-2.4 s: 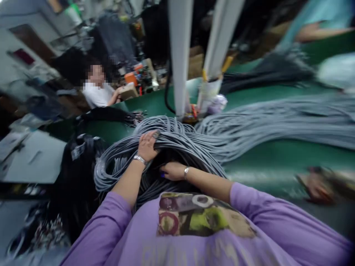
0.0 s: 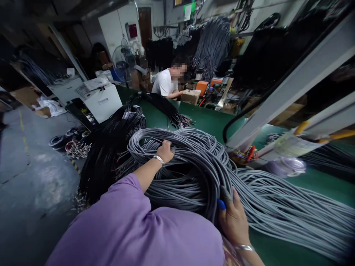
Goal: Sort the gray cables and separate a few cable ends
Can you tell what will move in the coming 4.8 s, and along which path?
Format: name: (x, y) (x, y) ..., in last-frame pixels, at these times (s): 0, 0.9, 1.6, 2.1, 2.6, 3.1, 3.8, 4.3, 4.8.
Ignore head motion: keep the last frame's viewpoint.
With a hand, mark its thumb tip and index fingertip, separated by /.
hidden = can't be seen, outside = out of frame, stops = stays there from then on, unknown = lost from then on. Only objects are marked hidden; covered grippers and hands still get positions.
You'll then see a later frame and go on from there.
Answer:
looped gray cable bundle with plastic wrap: (186, 146) (193, 149) (206, 149) (199, 143) (200, 145) (206, 149) (213, 156) (222, 163) (215, 158)
left hand: (173, 148)/(170, 145) (185, 151)/(184, 161) (199, 136)/(205, 138) (200, 136)/(208, 143) (205, 137)/(209, 144) (213, 141)/(216, 148) (215, 144)/(217, 150) (220, 146)/(223, 151) (217, 146)/(219, 151)
right hand: (220, 201)/(225, 187) (233, 204)/(234, 192) (246, 207)/(235, 192) (189, 164)/(191, 160) (186, 159)/(192, 160) (187, 174)/(192, 174) (238, 246)/(240, 239) outside (216, 265)/(217, 251)

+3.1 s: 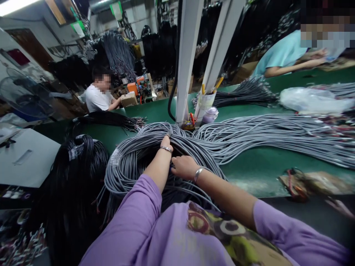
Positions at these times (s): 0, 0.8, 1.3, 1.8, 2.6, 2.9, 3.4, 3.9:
looped gray cable bundle with plastic wrap: (169, 137) (176, 138) (185, 139) (178, 139) (173, 138) (173, 138) (164, 130) (165, 137)
left hand: (169, 127)/(174, 131) (172, 129)/(176, 132) (175, 129)/(179, 130) (174, 129)/(177, 132) (168, 130)/(173, 130) (166, 130)/(173, 130) (173, 126)/(177, 125) unknown
right hand: (171, 167)/(174, 164) (230, 187)/(227, 180) (250, 214)/(244, 207) (231, 213)/(224, 202) unknown

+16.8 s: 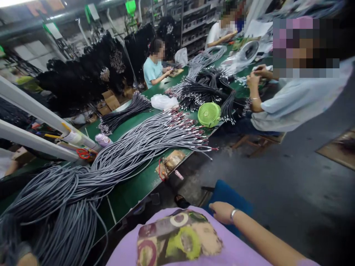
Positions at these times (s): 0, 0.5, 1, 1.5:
stool with blue seat: (230, 198) (241, 201) (235, 198) hidden
right hand: (216, 213)/(212, 213) (234, 185)/(231, 186) (245, 196)/(241, 199) (221, 130)/(220, 125)

